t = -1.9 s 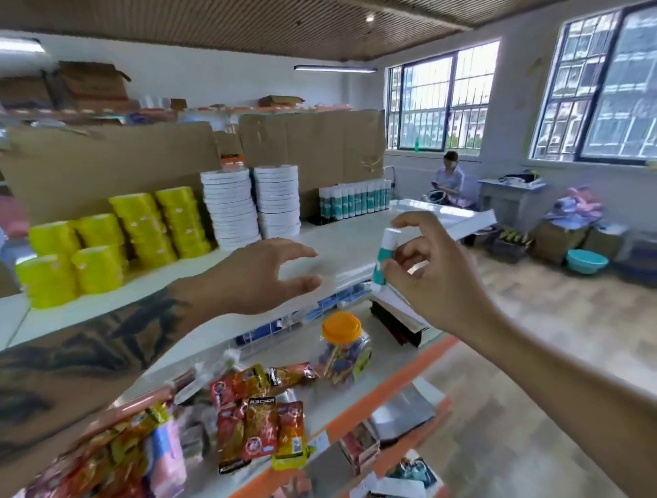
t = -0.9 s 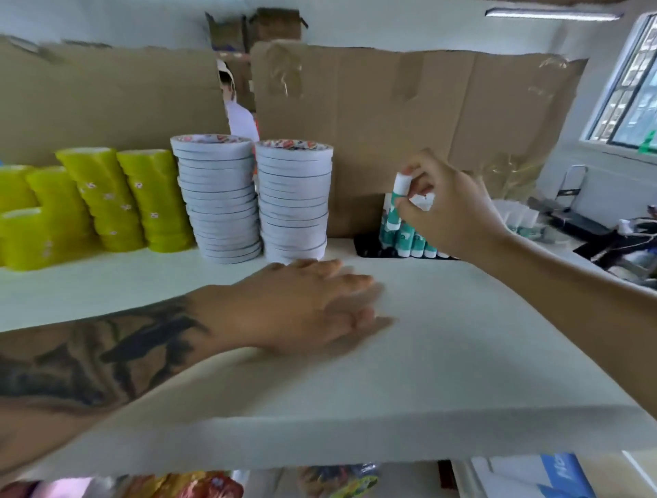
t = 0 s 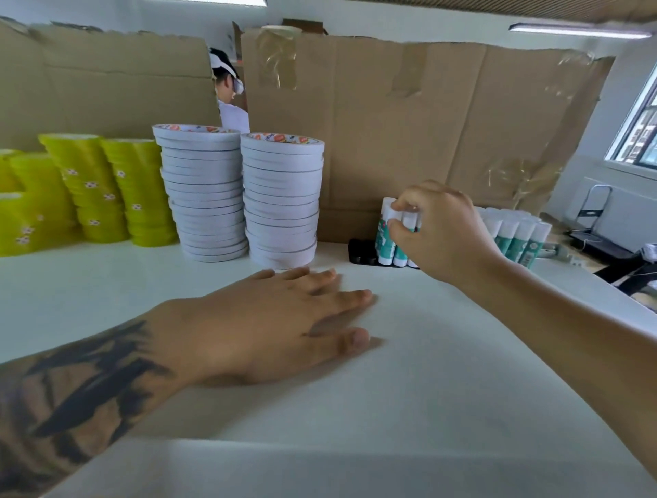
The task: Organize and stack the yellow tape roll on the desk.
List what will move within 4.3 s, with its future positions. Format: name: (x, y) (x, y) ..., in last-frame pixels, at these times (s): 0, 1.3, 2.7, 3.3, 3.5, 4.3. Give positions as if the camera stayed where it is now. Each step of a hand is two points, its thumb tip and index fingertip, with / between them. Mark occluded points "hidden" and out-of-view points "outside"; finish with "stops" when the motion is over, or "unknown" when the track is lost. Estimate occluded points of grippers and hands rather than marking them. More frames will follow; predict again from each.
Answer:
left hand: (367, 338)/(381, 287) outside outside outside outside outside
right hand: (397, 221)/(396, 210) outside outside outside outside outside

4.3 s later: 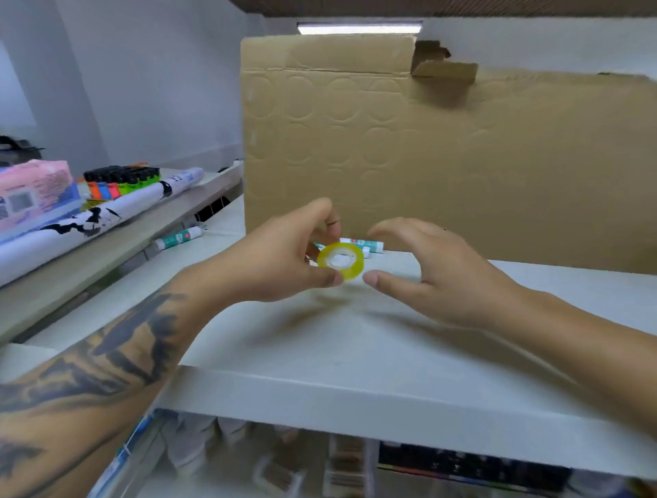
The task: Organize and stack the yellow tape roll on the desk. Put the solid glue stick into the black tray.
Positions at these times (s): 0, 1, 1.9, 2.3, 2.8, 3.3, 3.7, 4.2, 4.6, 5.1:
yellow tape roll: (341, 261) outside outside outside outside outside stops
left hand: (346, 279)/(335, 241) outside outside outside outside outside (619, 319)/(568, 279) (280, 279)/(258, 251) (291, 264)/(272, 237) (304, 272)/(296, 233)
right hand: (367, 274)/(368, 239) outside outside outside outside outside outside/(638, 243) (340, 288)/(326, 234) (311, 271)/(311, 243) (324, 255)/(312, 249)

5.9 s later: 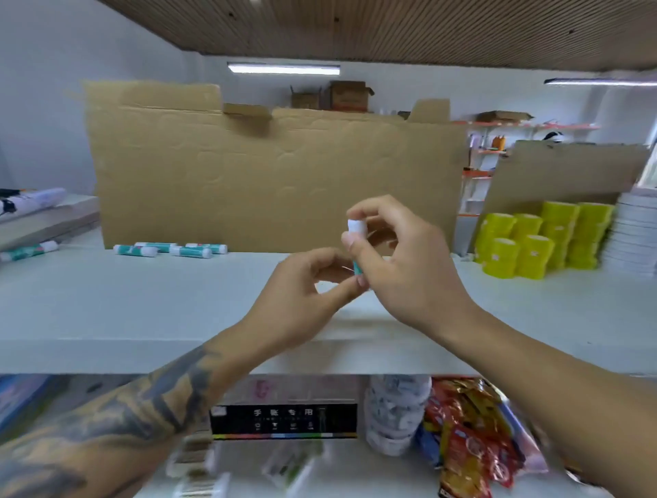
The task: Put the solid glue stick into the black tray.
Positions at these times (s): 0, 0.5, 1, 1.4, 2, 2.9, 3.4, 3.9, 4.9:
green and white glue stick: (357, 246) outside outside outside outside outside outside hidden hidden
left hand: (366, 276)/(369, 273) outside outside outside outside outside outside outside (405, 334)/(350, 308)
right hand: (348, 235)/(348, 221) outside outside outside outside outside outside outside (434, 319)/(391, 282)

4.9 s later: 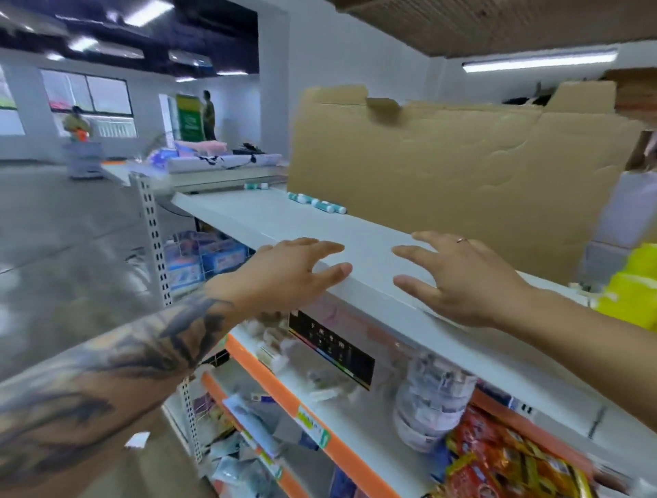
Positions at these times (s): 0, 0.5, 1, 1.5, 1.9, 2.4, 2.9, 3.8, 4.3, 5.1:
green and white glue stick: (324, 206) (324, 206) (325, 208) (330, 212) (360, 212) (607, 253) hidden hidden outside outside
left hand: (350, 263)/(344, 245) (307, 215)/(306, 210) (316, 207)/(328, 204) (329, 211)/(332, 210) (367, 193)/(371, 197) (570, 233)/(585, 253) unknown
right hand: (398, 275)/(393, 243) (327, 226)/(330, 211) (338, 220)/(348, 207) (340, 222)/(358, 206) (354, 223)/(379, 201) (588, 247)/(614, 229) unknown

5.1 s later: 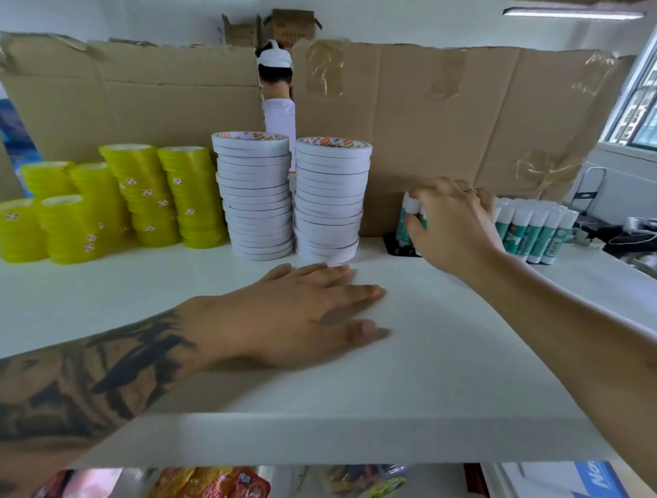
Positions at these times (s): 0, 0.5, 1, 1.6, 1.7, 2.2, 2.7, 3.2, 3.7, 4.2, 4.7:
left hand: (375, 328)/(385, 283) (189, 296)/(205, 235) outside outside outside outside outside outside outside outside unknown
right hand: (416, 215)/(417, 209) (307, 222)/(306, 170) outside outside outside outside outside outside outside unknown

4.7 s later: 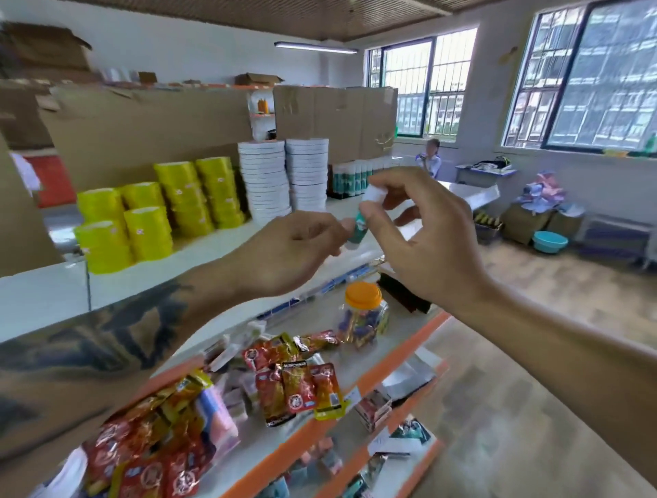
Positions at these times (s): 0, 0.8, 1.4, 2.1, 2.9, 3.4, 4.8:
green and white glue stick: (364, 217) (357, 176) (346, 179) (347, 179) hidden hidden hidden
left hand: (351, 213)/(355, 241) (364, 214)/(352, 204) (376, 214)/(366, 198) (371, 214)/(363, 200) (117, 266)/(71, 244) outside unknown
right hand: (370, 204)/(376, 184) (358, 166)/(359, 161) (345, 168)/(344, 166) (348, 170)/(346, 169) (246, 219)/(224, 198) outside unknown

